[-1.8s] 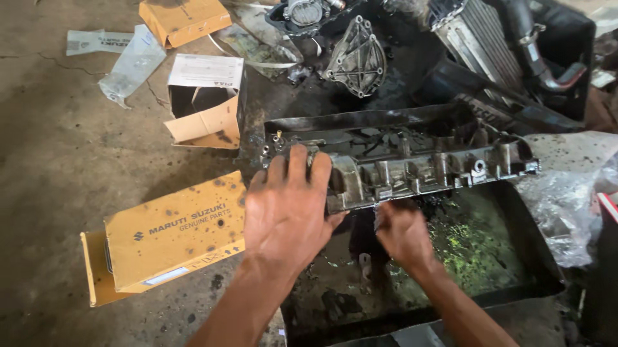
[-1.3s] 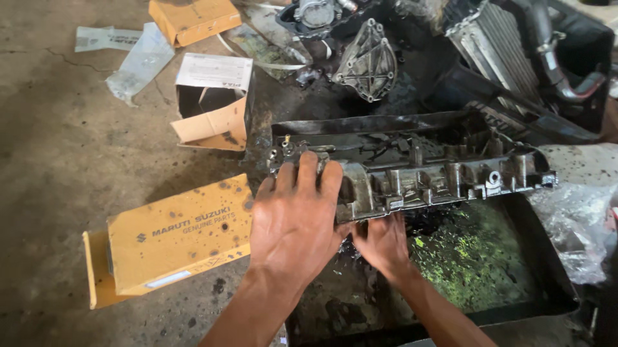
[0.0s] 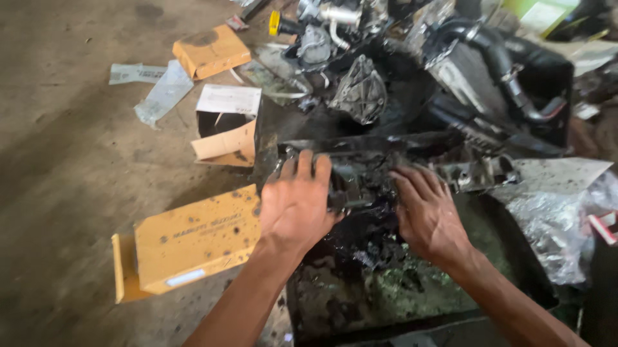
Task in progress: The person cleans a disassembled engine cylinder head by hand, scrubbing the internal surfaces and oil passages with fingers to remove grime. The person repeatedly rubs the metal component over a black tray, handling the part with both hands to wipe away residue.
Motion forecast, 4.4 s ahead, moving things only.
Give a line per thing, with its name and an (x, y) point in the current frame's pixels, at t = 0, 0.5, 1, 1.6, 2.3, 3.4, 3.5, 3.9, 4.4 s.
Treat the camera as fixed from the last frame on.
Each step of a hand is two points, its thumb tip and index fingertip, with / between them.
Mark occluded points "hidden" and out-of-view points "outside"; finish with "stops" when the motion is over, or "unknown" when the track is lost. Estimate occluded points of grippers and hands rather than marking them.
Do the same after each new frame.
metal cylinder head: (386, 184) (390, 190) (392, 190) (392, 187) (392, 189) (389, 196) stops
black oily cleaning rag: (388, 191) (416, 193) (410, 192) (440, 242) (369, 236) (484, 185) (465, 191) (459, 197) (438, 188)
left hand: (340, 214)/(321, 158) (332, 221)/(318, 163) (337, 217)/(322, 164) (335, 222)/(324, 158) (351, 225)/(334, 171) (345, 231)/(344, 172) (346, 231)/(348, 167) (342, 231)/(345, 170) (342, 228)/(346, 168)
right hand: (387, 208)/(380, 174) (431, 214)/(411, 183) (431, 208)/(407, 185) (458, 234)/(451, 224) (383, 244)/(369, 223) (481, 211)/(468, 181) (477, 213)/(466, 175) (465, 210)/(473, 179) (445, 192)/(438, 173)

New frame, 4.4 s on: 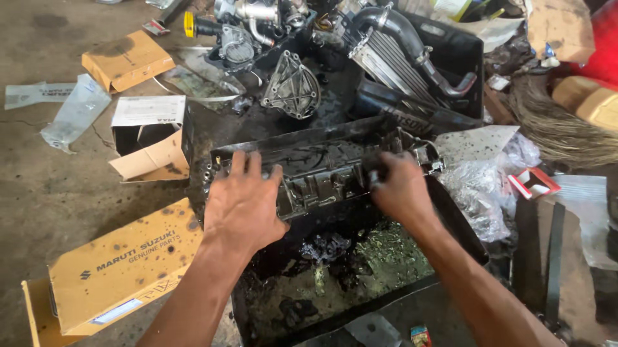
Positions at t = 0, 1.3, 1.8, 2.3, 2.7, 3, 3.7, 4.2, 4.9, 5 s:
metal cylinder head: (324, 183) (319, 182) (322, 182) (326, 183) (322, 181) (329, 188) (329, 181) (329, 181) (336, 177) (337, 177)
black oily cleaning rag: (374, 170) (434, 167) (451, 177) (439, 149) (435, 163) (443, 174) (458, 183) (461, 184) (321, 271) (335, 271)
left hand: (281, 224)/(278, 163) (284, 225)/(274, 163) (282, 225)/(276, 163) (284, 228)/(282, 162) (285, 229)/(282, 161) (276, 223)/(282, 169) (280, 217)/(282, 154) (283, 220)/(279, 159) (283, 209)/(283, 152) (284, 209)/(284, 153)
right hand: (380, 172)/(372, 156) (455, 190)/(428, 151) (461, 186)/(460, 162) (445, 134)/(450, 131) (435, 156)/(435, 144) (438, 174)/(444, 172) (467, 182)/(467, 173) (469, 182)/(469, 177) (326, 282)/(319, 271) (342, 274)/(338, 265)

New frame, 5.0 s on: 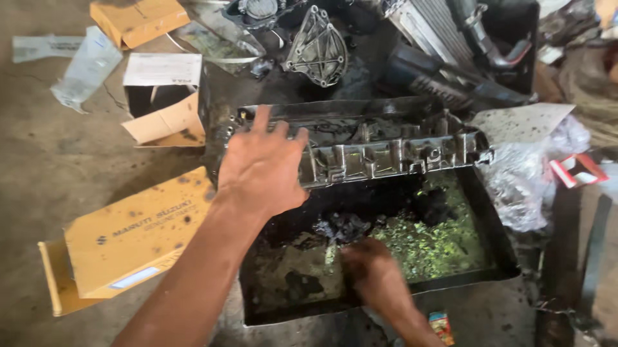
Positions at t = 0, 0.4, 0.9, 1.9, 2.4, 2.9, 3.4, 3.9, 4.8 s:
black oily cleaning rag: (348, 258) (406, 244) (478, 166) (468, 168) stops
left hand: (299, 193)/(302, 130) (298, 202)/(298, 131) (303, 201)/(301, 132) stops
right hand: (354, 262)/(351, 252) (414, 249)/(406, 240) (485, 161)/(486, 165) (485, 163)/(493, 153) (484, 162)/(486, 155) (486, 151)/(478, 153) (486, 158)/(486, 155) (482, 156)/(483, 144) (482, 158)/(486, 150)

